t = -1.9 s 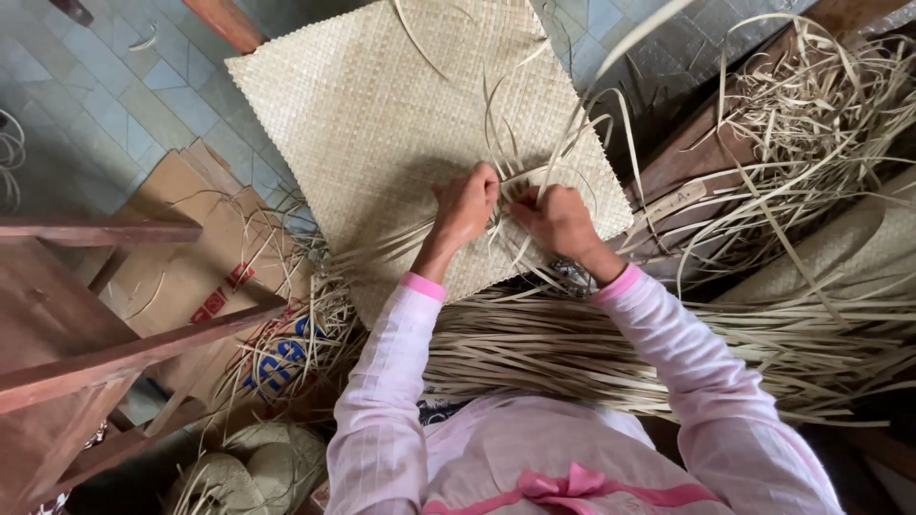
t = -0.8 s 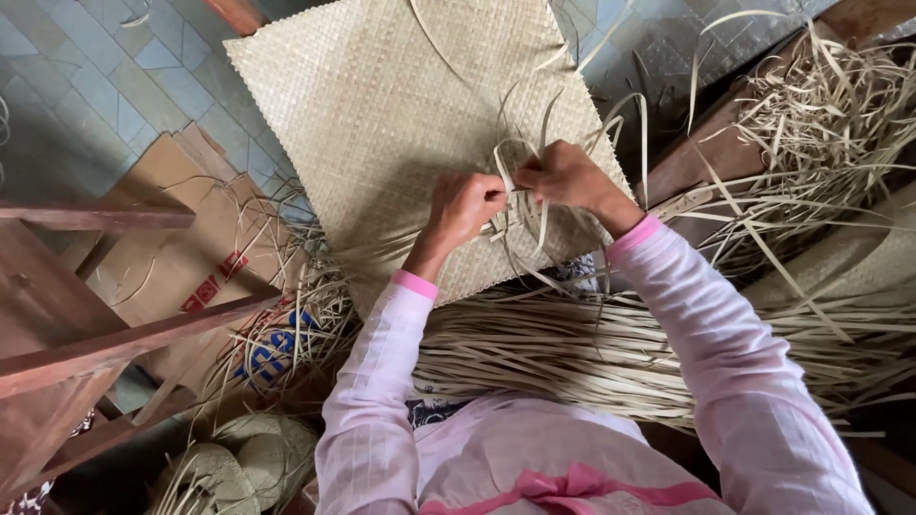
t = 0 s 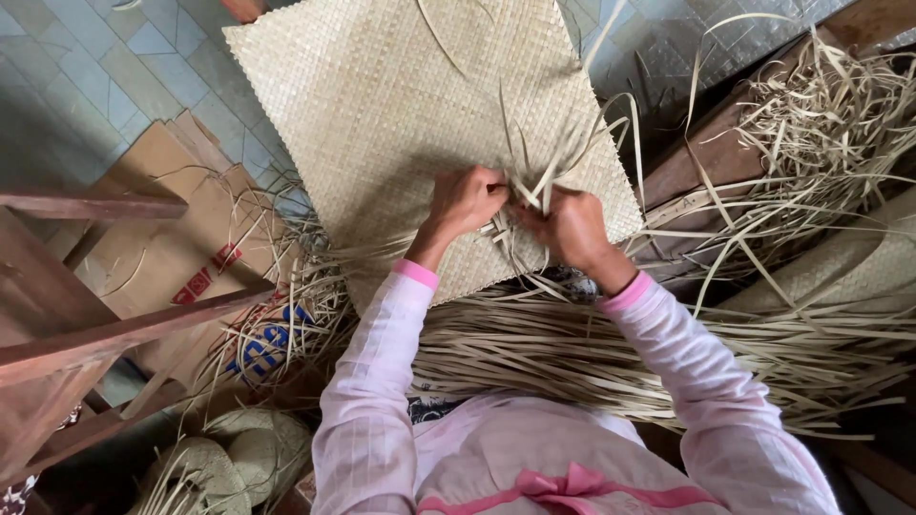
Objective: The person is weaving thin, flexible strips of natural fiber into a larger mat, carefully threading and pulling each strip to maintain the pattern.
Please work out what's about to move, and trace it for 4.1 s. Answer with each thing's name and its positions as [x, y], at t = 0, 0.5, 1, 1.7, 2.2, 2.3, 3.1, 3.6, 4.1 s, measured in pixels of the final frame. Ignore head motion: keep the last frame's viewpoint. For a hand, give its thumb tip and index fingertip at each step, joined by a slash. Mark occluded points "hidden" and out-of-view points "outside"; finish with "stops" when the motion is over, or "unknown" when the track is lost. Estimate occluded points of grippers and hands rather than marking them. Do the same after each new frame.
bunch of interlaced fiber strips: [515, 200] [515, 202] [515, 202] [529, 201] [524, 209] [523, 208] [528, 217] [524, 204] [519, 208]
left hand: [505, 194]/[502, 201] [508, 194]/[499, 205] [508, 189]/[498, 201] [505, 185]/[504, 190] [515, 193]/[518, 189] [518, 192]/[522, 187] [524, 208]/[516, 210] [518, 205]/[506, 214] [517, 203]/[498, 216]
right hand: [513, 212]/[526, 213] [512, 194]/[520, 185] [525, 220]/[520, 213] [574, 228]/[540, 169] [530, 224]/[532, 220] [529, 224]/[534, 230] [520, 178]/[518, 189] [524, 187]/[537, 196] [522, 212]/[520, 204]

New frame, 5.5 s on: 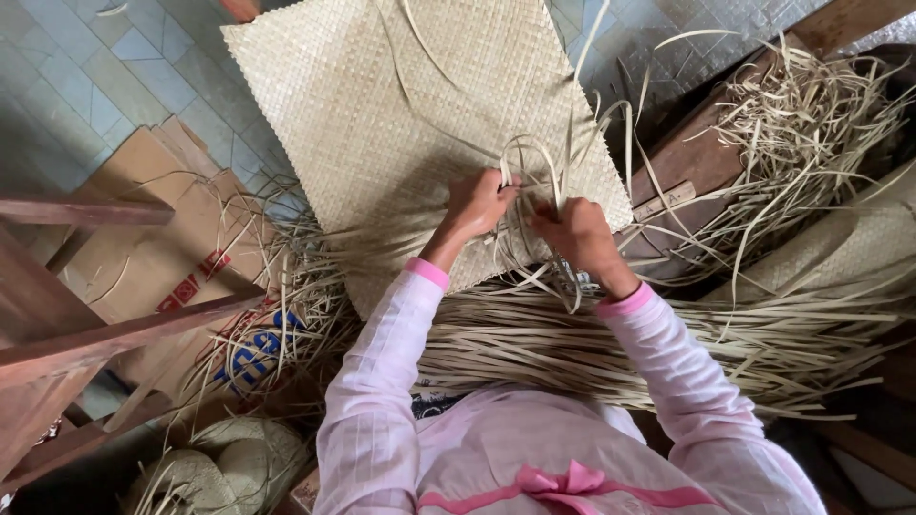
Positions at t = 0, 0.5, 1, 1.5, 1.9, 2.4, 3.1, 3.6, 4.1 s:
bunch of interlaced fiber strips: [521, 203] [527, 208] [526, 202] [525, 191] [533, 197] [534, 195] [540, 197] [529, 203] [530, 201]
left hand: [514, 195]/[513, 194] [521, 206]/[522, 205] [517, 202]/[518, 205] [528, 199]/[512, 208] [526, 206]/[505, 221] [538, 195]/[514, 199] [525, 198]/[509, 201] [524, 198]/[511, 205] [534, 191]/[521, 197]
right hand: [520, 226]/[544, 236] [520, 191]/[516, 186] [513, 184]/[546, 190] [525, 201]/[529, 199] [533, 220]/[545, 224] [538, 226]/[539, 224] [552, 213]/[574, 226] [530, 202]/[536, 224] [515, 183]/[522, 182]

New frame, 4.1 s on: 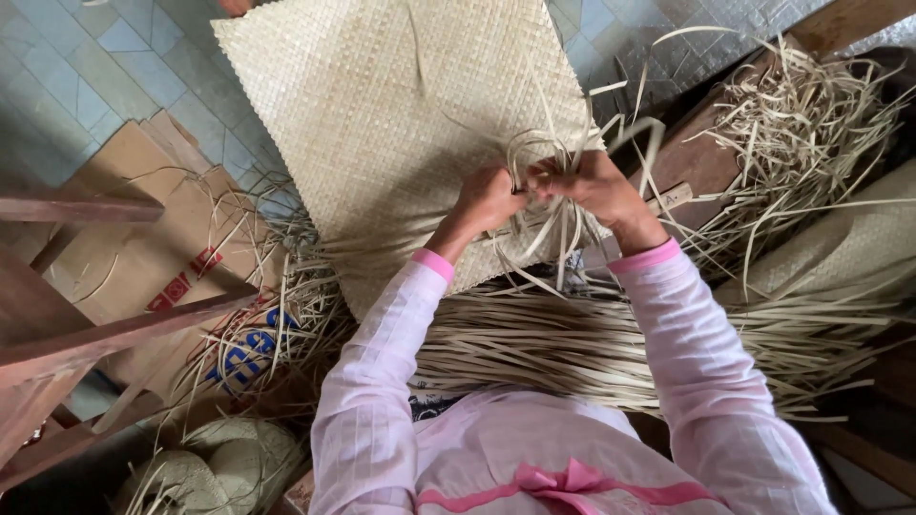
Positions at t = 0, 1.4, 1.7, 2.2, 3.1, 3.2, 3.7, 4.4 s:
woven straw mat: [418, 119] [425, 133] [434, 135] [444, 121] stops
bunch of interlaced fiber strips: [532, 203] [533, 204] [504, 208] [508, 211] [525, 204] [527, 212] [509, 207] [495, 193]
left hand: [536, 193]/[523, 198] [523, 204]/[525, 161] [621, 229]/[654, 182] [534, 142]/[525, 35] [577, 82]/[570, 90] [622, 157]/[609, 165] [580, 29]/[564, 35] [483, 174]/[475, 178]
right hand: [518, 185]/[525, 184] [662, 234]/[667, 233] [635, 220]/[650, 215] [654, 236]/[666, 247] [643, 249]/[652, 254] [640, 245]/[649, 248] [625, 264]/[632, 267] [498, 239]/[498, 206]

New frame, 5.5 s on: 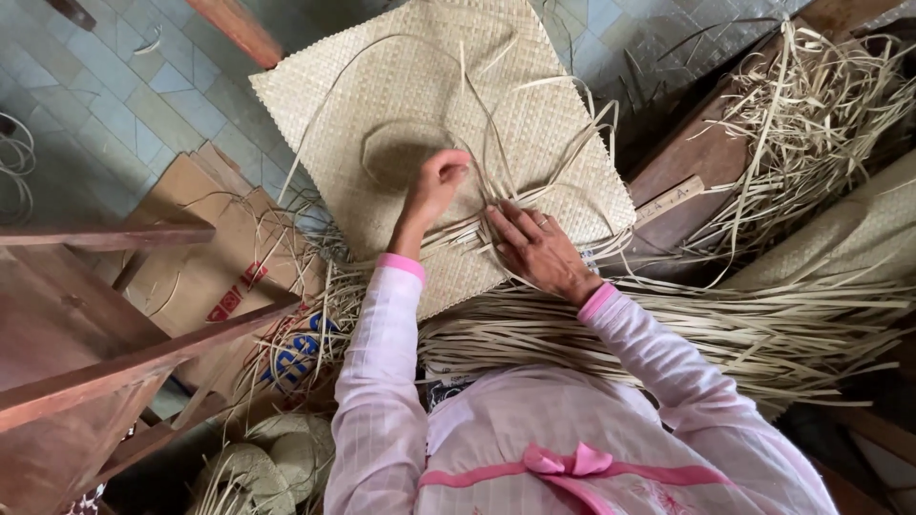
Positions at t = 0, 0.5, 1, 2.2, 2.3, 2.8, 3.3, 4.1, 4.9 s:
bunch of interlaced fiber strips: [487, 215] [489, 210] [490, 212] [509, 209] [508, 209] [510, 211] [518, 220] [518, 215] [519, 211]
left hand: [465, 171]/[471, 160] [496, 133]/[491, 142] [436, 29]/outside [523, 186]/[513, 190] [520, 183]/[511, 189] [502, 218]/[521, 202] [504, 224]/[519, 214] [502, 221]/[519, 212] [516, 187]/[515, 186]
right hand: [497, 246]/[488, 212] [498, 241]/[487, 211] [499, 243]/[489, 214] [511, 248]/[505, 225] [512, 248]/[504, 224] [513, 249]/[506, 229] [556, 195]/[553, 179] [521, 179]/[516, 165] [539, 209]/[537, 203]

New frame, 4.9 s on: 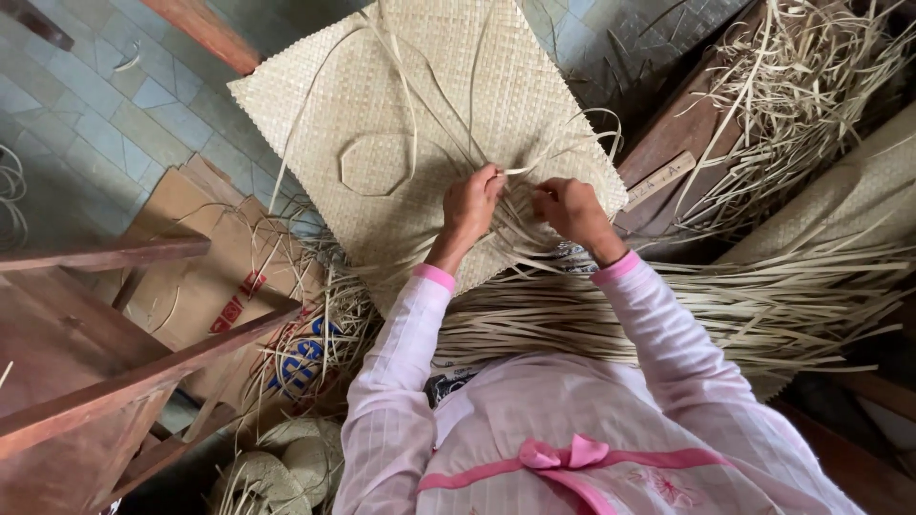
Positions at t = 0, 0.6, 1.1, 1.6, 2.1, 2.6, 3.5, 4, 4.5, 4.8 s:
bunch of interlaced fiber strips: [511, 203] [504, 209] [505, 210] [506, 211] [504, 212] [507, 213] [504, 216] [504, 216] [488, 219] [493, 219]
left hand: [505, 179]/[505, 178] [495, 191]/[507, 183] [502, 191]/[508, 183] [508, 195]/[508, 191] [496, 197]/[511, 196] [500, 202]/[497, 191] [500, 203]/[498, 194] [496, 203]/[496, 194] [478, 99]/[476, 111] [487, 77]/[487, 85]
right hand: [531, 200]/[528, 194] [505, 199]/[511, 196] [501, 206]/[511, 209] [502, 212]/[509, 211] [503, 202]/[506, 205] [517, 198]/[515, 200] [500, 213]/[507, 206] [498, 196]/[511, 200] [506, 203]/[510, 210] [504, 201]/[513, 212]

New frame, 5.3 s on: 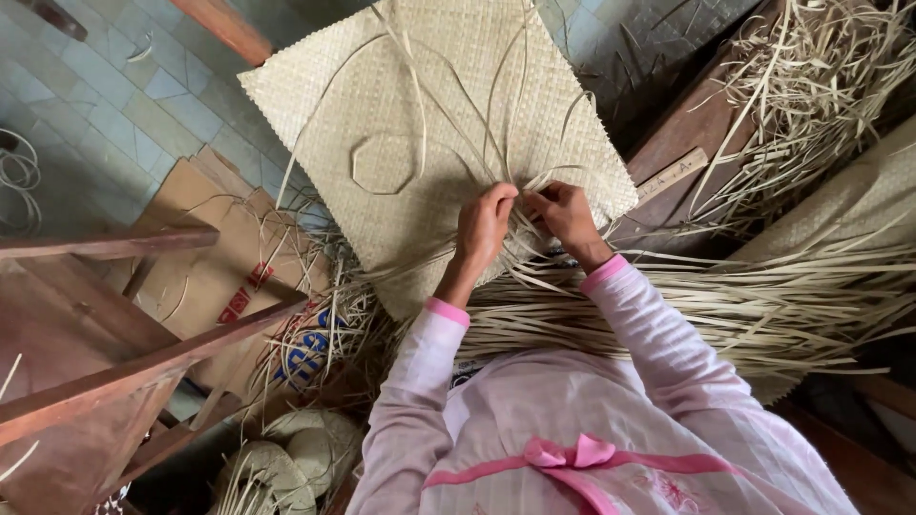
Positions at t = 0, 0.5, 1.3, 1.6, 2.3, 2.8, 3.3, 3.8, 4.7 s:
bunch of interlaced fiber strips: [518, 215] [508, 197] [506, 193] [505, 192] [505, 194] [506, 195] [517, 206] [517, 209] [514, 215]
left hand: [512, 198]/[516, 190] [510, 211]/[525, 187] [509, 218]/[522, 209] [511, 217]/[522, 209] [509, 222]/[522, 211] [510, 226]/[521, 211] [504, 226]/[524, 209] [515, 194]/[521, 192] [518, 195]/[512, 194]
right hand: [517, 195]/[525, 203] [521, 160]/[527, 161] [504, 171]/[504, 161] [498, 173]/[500, 164] [503, 171]/[500, 166] [501, 185]/[502, 178] [526, 224]/[529, 221] [522, 225]/[523, 221] [524, 239]/[523, 235]

